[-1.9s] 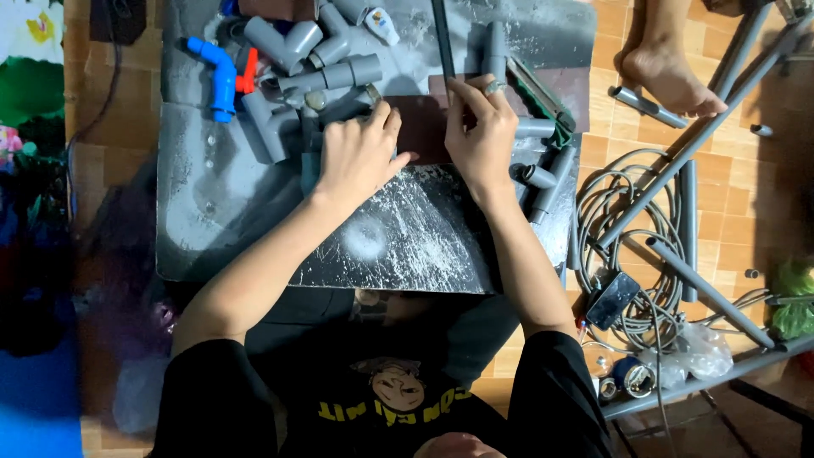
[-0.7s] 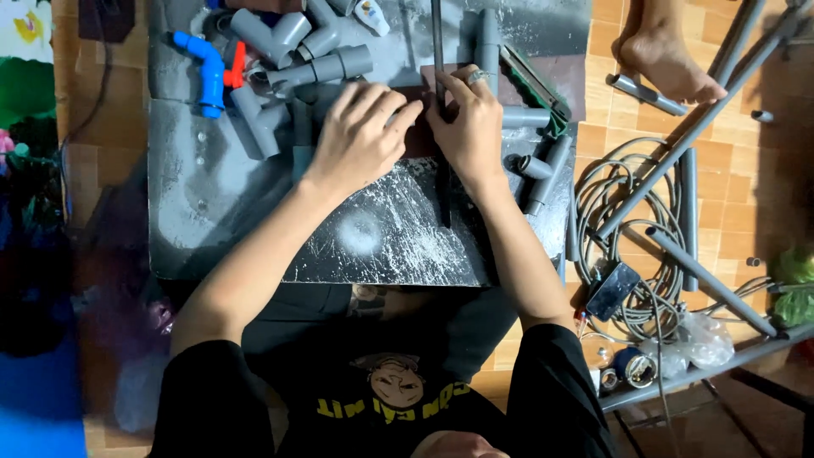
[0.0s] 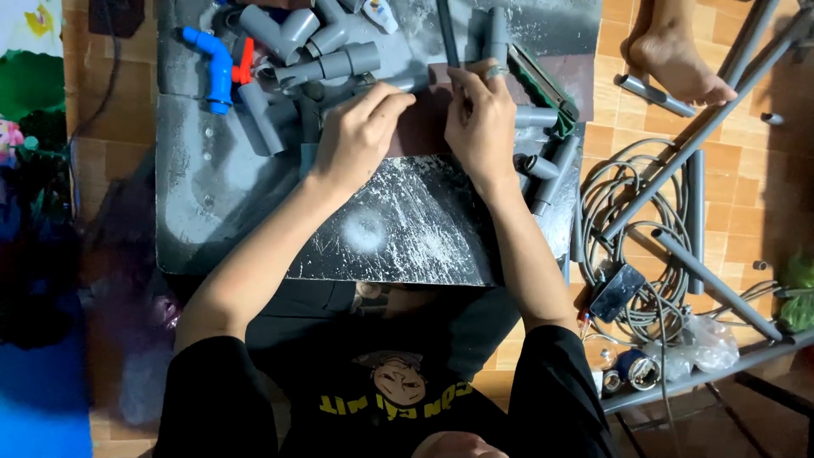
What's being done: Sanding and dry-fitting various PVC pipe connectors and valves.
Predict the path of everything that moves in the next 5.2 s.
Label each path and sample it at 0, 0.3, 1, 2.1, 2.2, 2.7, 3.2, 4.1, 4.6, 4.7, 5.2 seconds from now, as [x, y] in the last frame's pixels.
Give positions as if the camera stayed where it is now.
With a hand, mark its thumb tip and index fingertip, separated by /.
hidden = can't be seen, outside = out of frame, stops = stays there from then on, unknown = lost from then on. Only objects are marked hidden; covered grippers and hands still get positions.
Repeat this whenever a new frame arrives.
small hacksaw with black handle: [459, 99] [446, 91] [458, 85] [413, 106] [403, 110] [390, 93] [373, 69] [457, 41] [454, 43] [452, 43] [385, 76]
short gray PVC pipe: [394, 87] [394, 91] [420, 120] [417, 131] [417, 132] [417, 132] [417, 132] [407, 162] [413, 124] [413, 122] [405, 125]
left hand: [396, 109]/[408, 99] [399, 107]/[399, 86] [399, 136]/[409, 113] [398, 96]/[342, 17] [392, 92]/[329, 13] [355, 61]/[317, 18] [342, 52]/[333, 45] [402, 174]/[403, 162] [398, 135]/[400, 121] [401, 136]/[402, 116] [394, 102]/[389, 60]
right hand: [461, 88]/[452, 71] [453, 99]/[443, 79] [459, 91]/[453, 69] [422, 108]/[426, 88] [416, 115]/[421, 91] [454, 86]/[462, 60] [439, 133]/[436, 119] [458, 77]/[454, 74] [456, 79]/[452, 77] [454, 79]/[450, 77] [420, 119]/[411, 117]

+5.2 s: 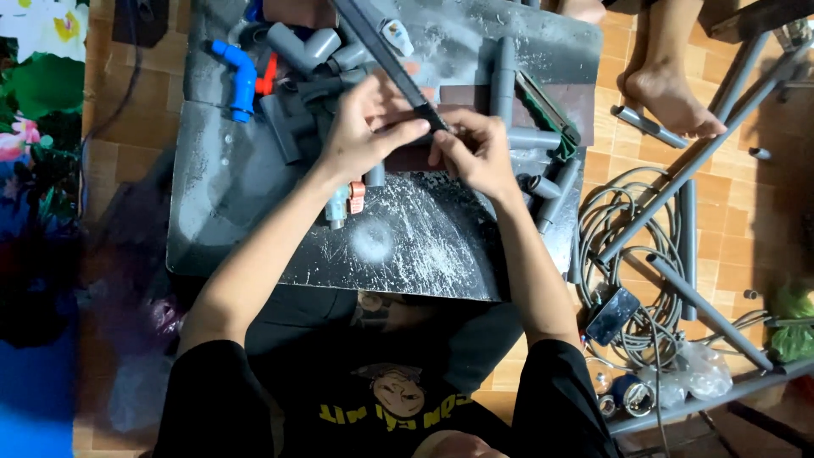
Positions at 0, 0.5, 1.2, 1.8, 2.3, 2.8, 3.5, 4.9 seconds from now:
small hacksaw with black handle: [410, 89] [394, 95] [397, 91] [408, 95] [468, 67] [478, 58] [476, 57] [504, 48]
left hand: [418, 114]/[415, 75] [409, 101]/[415, 107] [369, 67]/[377, 68] [305, 26]/[314, 28] [267, 7]/[281, 15] [369, 77]/[367, 63] [358, 74]/[367, 39] [393, 84]/[389, 69]
right hand: [439, 132]/[430, 130] [435, 141]/[428, 138] [457, 141]/[451, 141] [471, 142]/[463, 142] [492, 111]/[482, 106] [489, 101]/[481, 97] [483, 100]/[477, 98] [497, 91]/[516, 54]

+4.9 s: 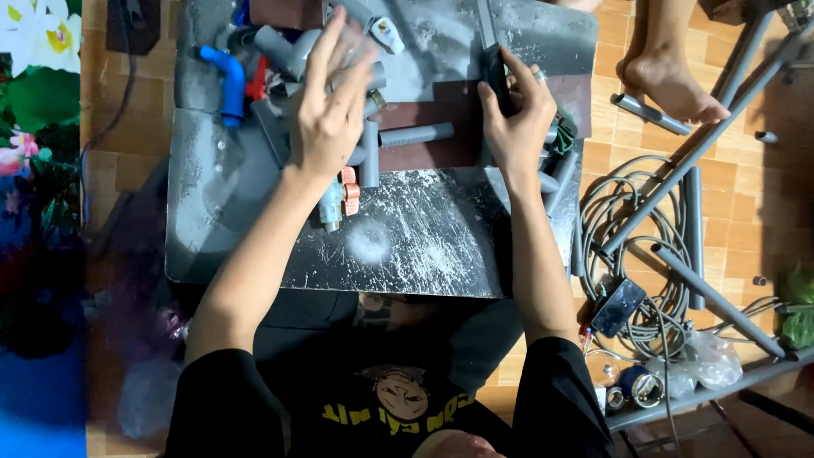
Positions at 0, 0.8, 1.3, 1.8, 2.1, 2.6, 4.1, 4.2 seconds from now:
small hacksaw with black handle: [490, 41] [569, 41] [573, 70] [574, 73] [576, 71] [574, 72] [558, 87] [558, 86]
left hand: [377, 83]/[372, 68] [378, 90]/[389, 85] [402, 110]/[388, 117] [397, 109]/[390, 115] [401, 115]/[388, 122] [399, 116]/[391, 115] [404, 44]/[432, 33] [403, 51]/[428, 39]
right hand: [485, 85]/[502, 47] [634, 90]/[635, 72] [644, 94]/[633, 83] [654, 98]/[653, 79] [647, 94]/[632, 83] [645, 90]/[630, 82] [647, 91]/[636, 80] [647, 92]/[639, 80]

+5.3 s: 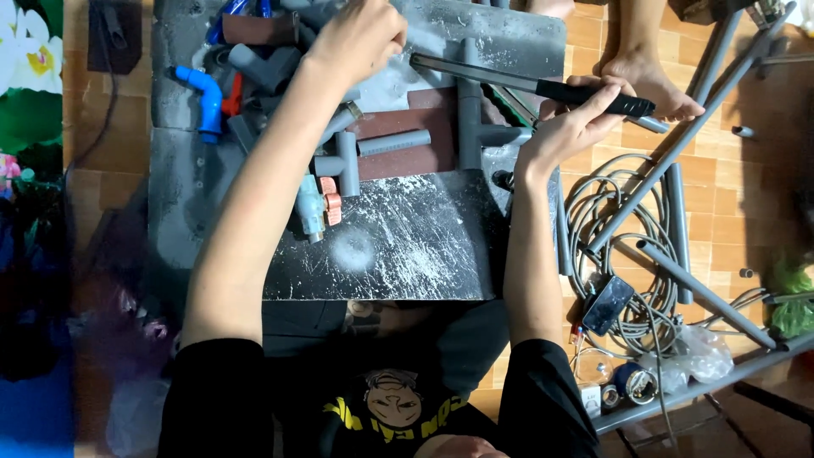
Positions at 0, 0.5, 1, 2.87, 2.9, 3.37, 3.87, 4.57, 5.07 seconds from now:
left hand: [398, 46]/[395, 39] [400, 34]/[397, 30] [405, 40]/[392, 26] [405, 22]/[398, 5] [405, 22]/[398, 5] [70, 238]/[28, 238] [257, 353]/[238, 339] unknown
right hand: [615, 89]/[611, 75] [614, 91]/[608, 78] [615, 90]/[607, 80] [615, 89]/[609, 76] [615, 89]/[609, 76] [609, 92]/[602, 82] [613, 90]/[600, 80] [602, 87]/[588, 78] [607, 84]/[592, 78]

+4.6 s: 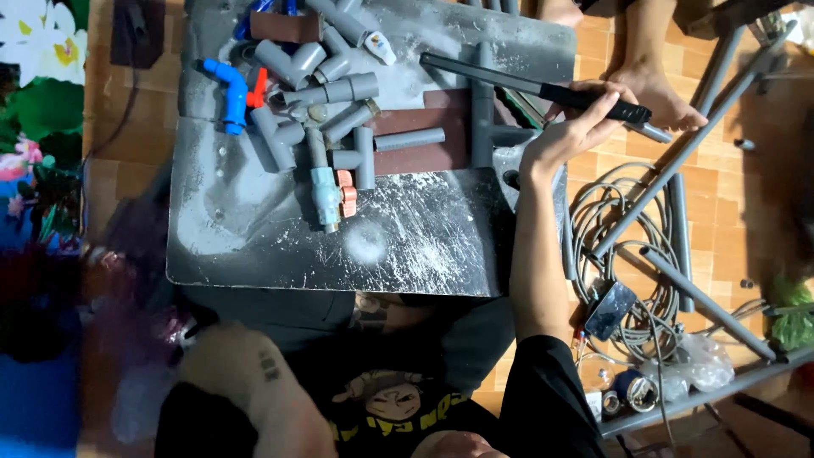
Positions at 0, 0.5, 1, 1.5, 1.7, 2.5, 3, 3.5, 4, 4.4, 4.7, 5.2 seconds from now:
small hacksaw with black handle: [534, 88] [538, 88] [531, 91] [545, 76] [568, 63] [529, 116] [469, 154] [475, 151] [466, 86] [432, 99] [425, 96] [420, 94]
short gray PVC pipe: [410, 139] [410, 139] [410, 139] [428, 141] [434, 136] [437, 138] [435, 144] [435, 138] [412, 91] [392, 82] [393, 84] [386, 84]
right hand: [616, 96]/[603, 87] [621, 93]/[606, 87] [614, 92]/[602, 84] [617, 98]/[631, 87] [616, 91]/[616, 76] [519, 175]/[523, 163] [482, 219]/[492, 174] [486, 225]/[494, 173] [469, 111]/[470, 82] [445, 125]/[446, 97] [442, 134]/[438, 98] [442, 133]/[434, 99]

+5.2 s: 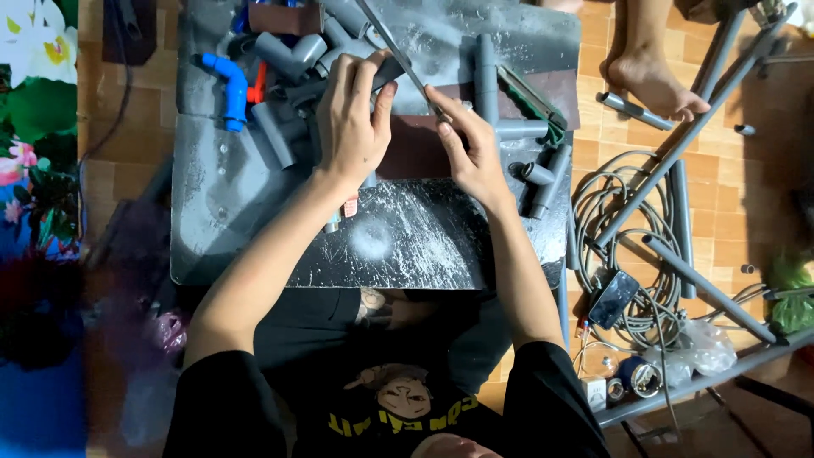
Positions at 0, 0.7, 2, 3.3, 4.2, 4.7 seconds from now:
short gray PVC pipe: [382, 74] [375, 68] [386, 77] [403, 89] stops
left hand: [393, 81]/[384, 56] [389, 76]/[376, 58] [399, 86]/[383, 74] [409, 101]/[406, 75] [415, 100]/[415, 72] [409, 99]/[407, 71]

